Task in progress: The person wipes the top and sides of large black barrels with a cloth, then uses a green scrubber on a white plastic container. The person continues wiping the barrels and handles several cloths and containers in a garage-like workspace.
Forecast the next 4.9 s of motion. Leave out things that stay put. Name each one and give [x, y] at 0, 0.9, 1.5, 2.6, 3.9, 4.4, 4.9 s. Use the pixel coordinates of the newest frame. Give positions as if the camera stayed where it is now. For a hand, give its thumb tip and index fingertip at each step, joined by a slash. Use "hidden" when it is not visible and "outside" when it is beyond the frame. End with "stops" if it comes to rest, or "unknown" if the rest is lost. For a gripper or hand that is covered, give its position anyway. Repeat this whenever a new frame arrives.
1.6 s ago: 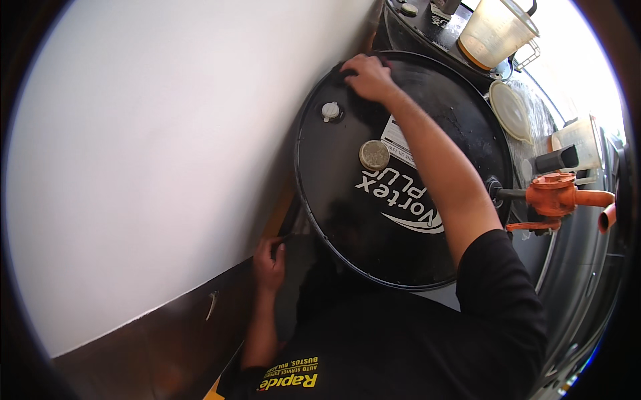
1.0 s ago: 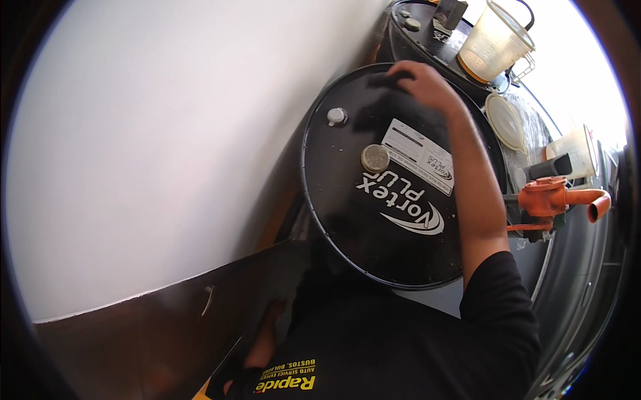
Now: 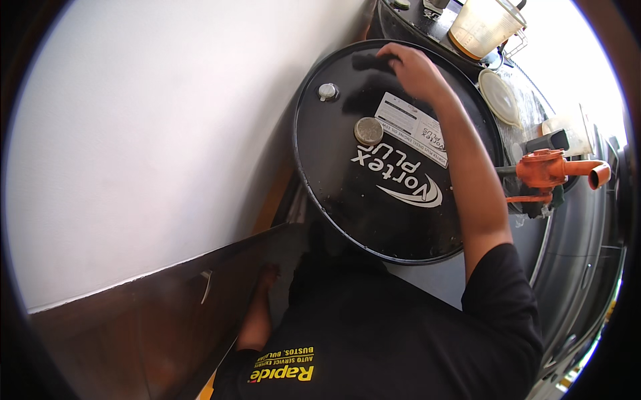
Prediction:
red and black cloth: [379, 63] [419, 73] [349, 103] [434, 127] [461, 79] [446, 139] [399, 102]
left hand: [278, 275]/[280, 270] [275, 272]/[276, 267] [280, 289]/[281, 283] [279, 298]/[282, 291] [272, 269]/[274, 268] [272, 271]/[274, 269] [271, 279]/[273, 277]
right hand: [391, 61]/[381, 54] [431, 74]/[428, 60] [329, 89]/[315, 85] [449, 131]/[441, 116] [463, 92]/[460, 84] [457, 151]/[455, 136] [409, 118]/[388, 103]

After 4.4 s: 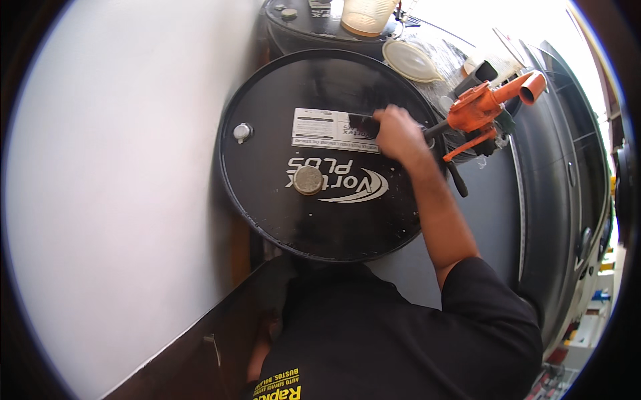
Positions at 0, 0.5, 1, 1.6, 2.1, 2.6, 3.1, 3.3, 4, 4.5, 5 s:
red and black cloth: [369, 126] [312, 113] [325, 207] [296, 152] [279, 83] [269, 156] [277, 151] [271, 165] [280, 173] [333, 218] [301, 201]
round metal barrel cap: [309, 180] [309, 180] [308, 179] [274, 117] [281, 66] [287, 68] stops
left hand: [274, 311]/[275, 309] [276, 319]/[277, 316] [276, 305]/[277, 301] [279, 318]/[281, 317] [277, 306]/[277, 304] [280, 321]/[283, 320] [279, 306]/[279, 302] [284, 309]/[284, 306] [286, 314]/[286, 309] [282, 307]/[285, 303] [273, 298]/[278, 299]
right hand: [384, 132]/[376, 119] [327, 123]/[302, 117] [335, 222]/[316, 219] [313, 146]/[300, 142] [281, 83]/[281, 71] [292, 142]/[269, 141] [280, 164]/[263, 153] [269, 164]/[258, 164] [297, 154]/[278, 153] [359, 240]/[341, 250] [311, 218]/[300, 221]

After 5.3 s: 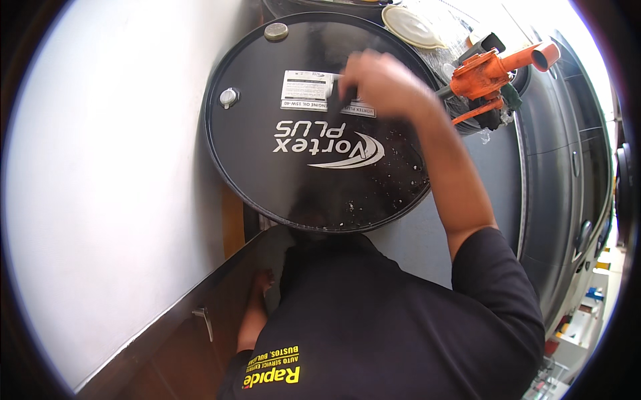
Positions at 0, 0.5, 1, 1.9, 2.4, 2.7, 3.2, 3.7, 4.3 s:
red and black cloth: [346, 90] [349, 159] [424, 72] [349, 150] [386, 150] [414, 122] [393, 143] [383, 186] [339, 180]
left hand: [269, 270]/[273, 271] [274, 272]/[278, 272] [268, 256]/[272, 256] [272, 273]/[273, 272] [265, 260]/[266, 255] [263, 265]/[265, 260] [263, 267]/[267, 265] [267, 265]/[269, 263] [291, 300]/[292, 301]
right hand: [362, 92]/[346, 92] [354, 182]/[341, 181] [404, 76]/[410, 68] [357, 173]/[343, 164] [395, 168]/[387, 155] [423, 140]/[419, 130] [415, 160]/[409, 145] [400, 199]/[390, 191] [348, 185]/[336, 176]

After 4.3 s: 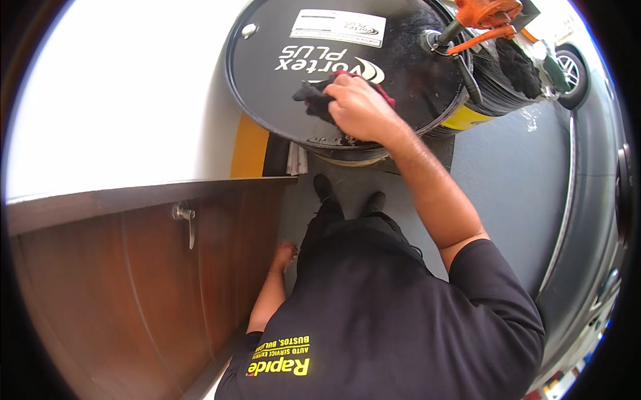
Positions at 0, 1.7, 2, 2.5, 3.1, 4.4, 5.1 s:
red and black cloth: [330, 98] [353, 132] [327, 108] [333, 124] [355, 113] [366, 70] [343, 133]
left hand: [296, 246]/[298, 249] [285, 216]/[285, 219] [281, 221]/[280, 227] [283, 235]/[288, 236] [296, 241]/[297, 245] [332, 276]/[335, 280] [335, 275]/[338, 278]
right hand: [337, 102]/[330, 95] [356, 116]/[357, 112] [338, 101]/[332, 100] [356, 143]/[336, 134] [378, 107]/[353, 115] [397, 60]/[373, 51] [369, 125]/[330, 132]

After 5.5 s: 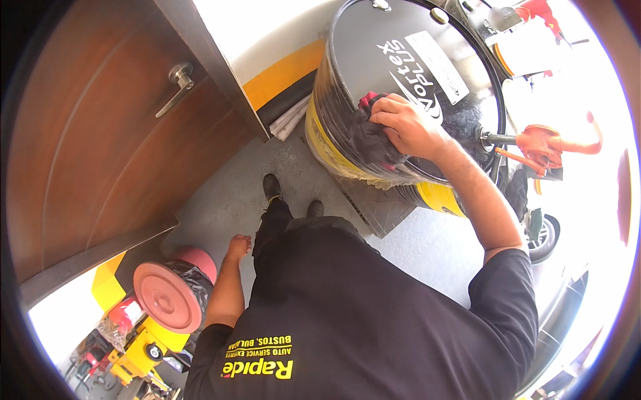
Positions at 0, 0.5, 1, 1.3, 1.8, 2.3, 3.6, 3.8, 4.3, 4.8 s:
red and black cloth: [374, 132] [363, 122] [422, 69] [388, 112] [260, 218] [184, 260] [151, 298] [157, 301] [153, 286] [188, 231]
round pink trash bin lid: [167, 297] [167, 297] [167, 297] [167, 297] [163, 302] [158, 303] [127, 323] [126, 322] [138, 313] [155, 299]
left hand: [249, 236]/[249, 241] [252, 236]/[253, 238] [256, 275]/[256, 272] [251, 277]/[250, 277] [203, 293]/[194, 294] [196, 296]/[184, 294] [156, 329]/[146, 324] [155, 329]/[145, 323] [177, 313]/[165, 308] [198, 284]/[189, 278]
right hand: [389, 132]/[375, 121] [377, 114]/[366, 100] [434, 70]/[424, 57] [387, 84]/[372, 69] [249, 201]/[241, 195] [176, 252]/[176, 249] [160, 310]/[160, 308] [162, 306]/[162, 305] [154, 280]/[151, 275] [195, 218]/[186, 205]

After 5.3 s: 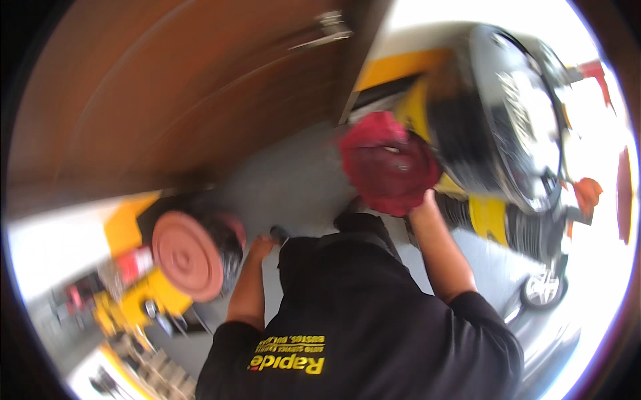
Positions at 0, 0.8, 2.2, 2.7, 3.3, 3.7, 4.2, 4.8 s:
red and black cloth: [389, 164] [252, 224] [257, 195] [542, 180] [487, 109] [541, 112] [486, 92] [537, 106]
round pink trash bin lid: [187, 256] [172, 259] [181, 251] [184, 241] [184, 241] hidden hidden hidden
left hand: [274, 243]/[271, 242] [225, 264]/[213, 259] [239, 266]/[225, 253] [262, 248]/[253, 241] [290, 209]/[287, 212] [314, 156]/[312, 162] [320, 148]/[317, 152] [322, 139]/[316, 144]
right hand: [413, 149]/[395, 141] [255, 205]/[249, 206] [277, 186]/[269, 183] [548, 187]/[548, 178] [497, 110]/[494, 106] [548, 114]/[546, 111] [488, 99]/[485, 95] [531, 97]/[536, 95]

